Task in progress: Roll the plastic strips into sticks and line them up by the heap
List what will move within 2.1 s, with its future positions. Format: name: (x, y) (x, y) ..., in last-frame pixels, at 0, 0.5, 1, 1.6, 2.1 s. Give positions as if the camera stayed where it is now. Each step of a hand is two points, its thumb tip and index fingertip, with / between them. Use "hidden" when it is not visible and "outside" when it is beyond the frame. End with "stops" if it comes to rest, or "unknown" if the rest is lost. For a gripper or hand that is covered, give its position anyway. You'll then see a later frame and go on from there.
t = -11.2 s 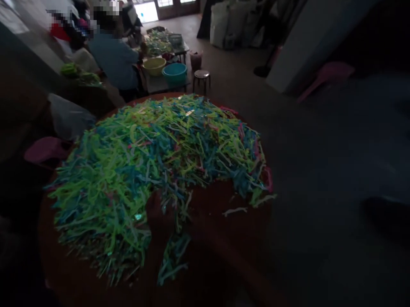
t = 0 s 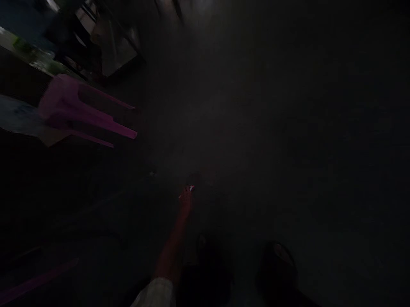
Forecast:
pink plastic strip: (190, 188) (204, 229) hidden hidden hidden
left hand: (195, 194)/(190, 190) (224, 245)/(218, 233) unknown

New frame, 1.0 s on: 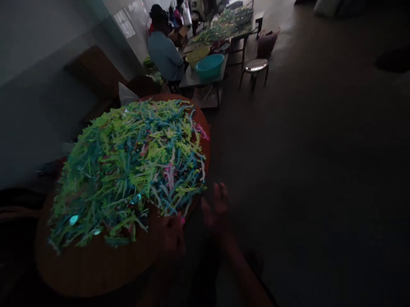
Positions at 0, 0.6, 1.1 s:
left hand: (177, 222)/(177, 211) (165, 207)/(159, 194) (149, 208)/(148, 196)
right hand: (204, 203)/(215, 187) (172, 181)/(181, 169) (161, 184)/(170, 173)

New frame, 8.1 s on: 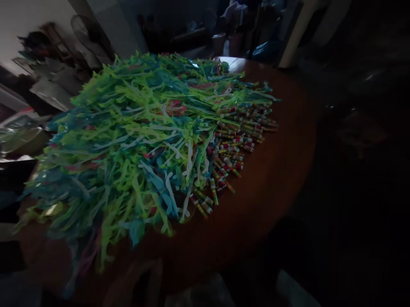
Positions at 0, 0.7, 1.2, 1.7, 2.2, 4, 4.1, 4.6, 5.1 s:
yellow-green plastic strip: hidden hidden hidden hidden hidden hidden (120, 264) (146, 264) (142, 260)
small striped stick: hidden hidden hidden hidden hidden hidden hidden (197, 236) (182, 254)

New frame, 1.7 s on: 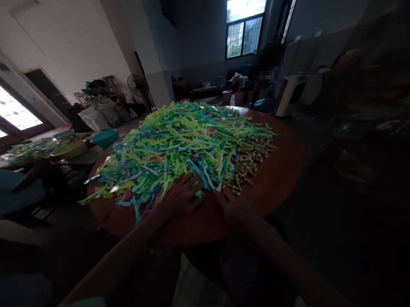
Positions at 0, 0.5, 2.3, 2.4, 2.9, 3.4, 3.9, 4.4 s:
yellow-green plastic strip: hidden hidden hidden (189, 205) (200, 213) (199, 207) (196, 208) (195, 208)
small striped stick: hidden hidden hidden hidden (230, 203) (225, 203) (221, 205) (220, 206)
left hand: (199, 198)/(203, 183) (197, 202)/(199, 181) (205, 223)/(215, 208) (208, 220)/(218, 213) (210, 213)/(213, 215) (209, 210)/(214, 208) stops
right hand: (224, 202)/(216, 193) (232, 183)/(230, 179) (220, 230)/(212, 222) (224, 217)/(220, 209) (231, 208)/(229, 201) (228, 209)/(222, 204) (223, 210)/(216, 203) (222, 211)/(216, 205)

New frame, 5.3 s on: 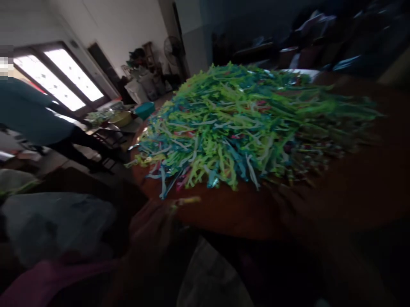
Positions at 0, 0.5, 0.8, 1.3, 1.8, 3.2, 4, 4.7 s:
light blue plastic strip: (252, 171) (252, 171) (258, 173) (262, 181) (245, 199) (241, 206) (269, 198) (254, 214)
small striped stick: hidden hidden hidden hidden (262, 196) (287, 210) (296, 201) (277, 222)
right hand: (272, 195)/(271, 191) (273, 198)/(265, 184) (274, 214)/(268, 200) (269, 209)/(265, 200) (265, 211)/(255, 196) (292, 222)/(281, 205) (303, 208)/(283, 195) (281, 224)/(266, 225)

